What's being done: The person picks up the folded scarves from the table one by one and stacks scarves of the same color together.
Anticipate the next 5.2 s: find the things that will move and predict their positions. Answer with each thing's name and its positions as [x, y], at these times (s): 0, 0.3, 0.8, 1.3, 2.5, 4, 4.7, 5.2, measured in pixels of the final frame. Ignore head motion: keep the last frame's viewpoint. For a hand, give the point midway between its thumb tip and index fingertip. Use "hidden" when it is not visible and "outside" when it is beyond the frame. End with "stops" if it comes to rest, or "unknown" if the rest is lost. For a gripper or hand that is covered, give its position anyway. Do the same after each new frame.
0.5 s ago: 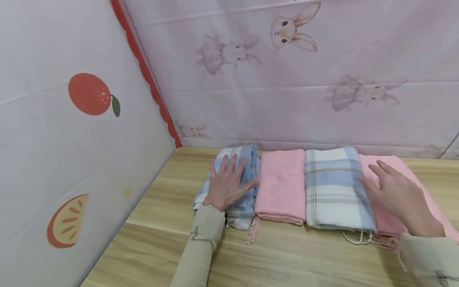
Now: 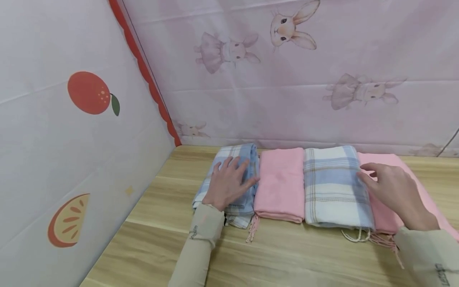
left hand: [250, 170] [251, 172] [257, 180] [262, 185] [268, 193] [276, 204] stops
right hand: [355, 171] [351, 168] [343, 165] [330, 162] [314, 155] [301, 161] [289, 164] [287, 167]

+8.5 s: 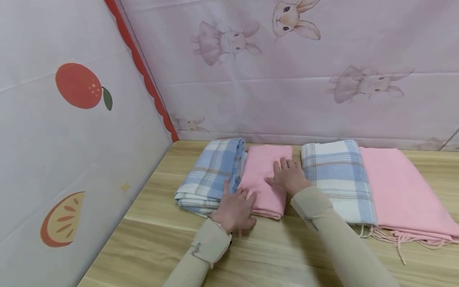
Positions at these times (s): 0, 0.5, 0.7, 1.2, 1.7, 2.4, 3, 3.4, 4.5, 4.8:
left hand: [253, 205] [259, 207] [268, 210] stops
right hand: [268, 170] [270, 169] [269, 169] [270, 172] [274, 174] [283, 161] [290, 168] [288, 163] [286, 172] [288, 174]

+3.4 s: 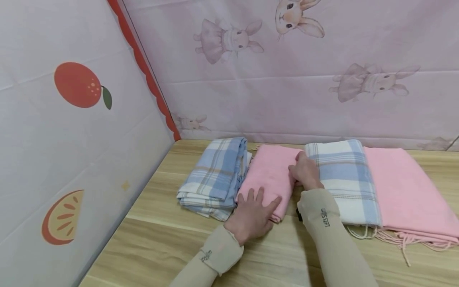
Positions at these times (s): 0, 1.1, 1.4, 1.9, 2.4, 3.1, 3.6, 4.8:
small folded pink scarf: [270, 180] [267, 179] [266, 178] [265, 178] [262, 178] stops
thick folded blue plaid scarf: [215, 175] [214, 175] [213, 173] [212, 172] [210, 171] [210, 171] [210, 171] [207, 167]
left hand: [274, 210] [272, 209] [272, 208] [269, 207] [263, 210] [268, 219] [267, 217] [250, 208]
right hand: [290, 163] [289, 171] [290, 174] [289, 176] [288, 175] [286, 170] [287, 173] [287, 181]

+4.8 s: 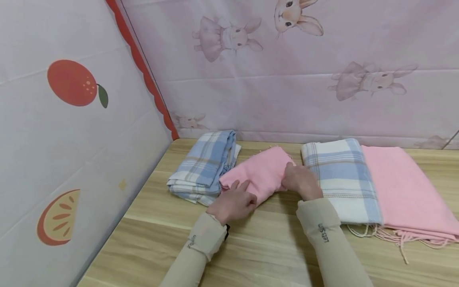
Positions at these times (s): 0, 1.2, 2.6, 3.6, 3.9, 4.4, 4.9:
left hand: [249, 207] [257, 214] [250, 205] [259, 200] [259, 200] [258, 197] [255, 195]
right hand: [285, 180] [276, 176] [281, 181] [281, 186] stops

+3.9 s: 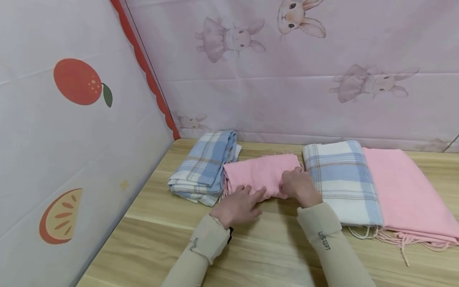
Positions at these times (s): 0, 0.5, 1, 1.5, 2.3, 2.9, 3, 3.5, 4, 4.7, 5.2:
left hand: [260, 200] [259, 198] [256, 195] [255, 200] [254, 198] [248, 195] [246, 188] [227, 179] [218, 183] [257, 192] [256, 194]
right hand: [283, 187] [284, 187] [284, 189] [281, 186] [273, 189] [273, 188] [273, 188] [273, 189] [273, 188] [267, 184] [263, 185]

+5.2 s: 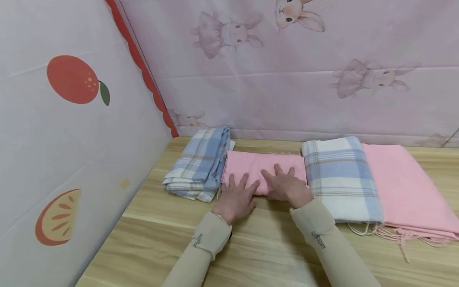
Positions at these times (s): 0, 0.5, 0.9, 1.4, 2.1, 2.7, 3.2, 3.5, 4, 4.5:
left hand: [255, 191] [256, 184] [257, 180] [257, 177] [253, 174] [257, 169] [257, 171] [256, 174] stops
right hand: [262, 183] [261, 180] [259, 177] [263, 175] [263, 176] [263, 173] [268, 177] stops

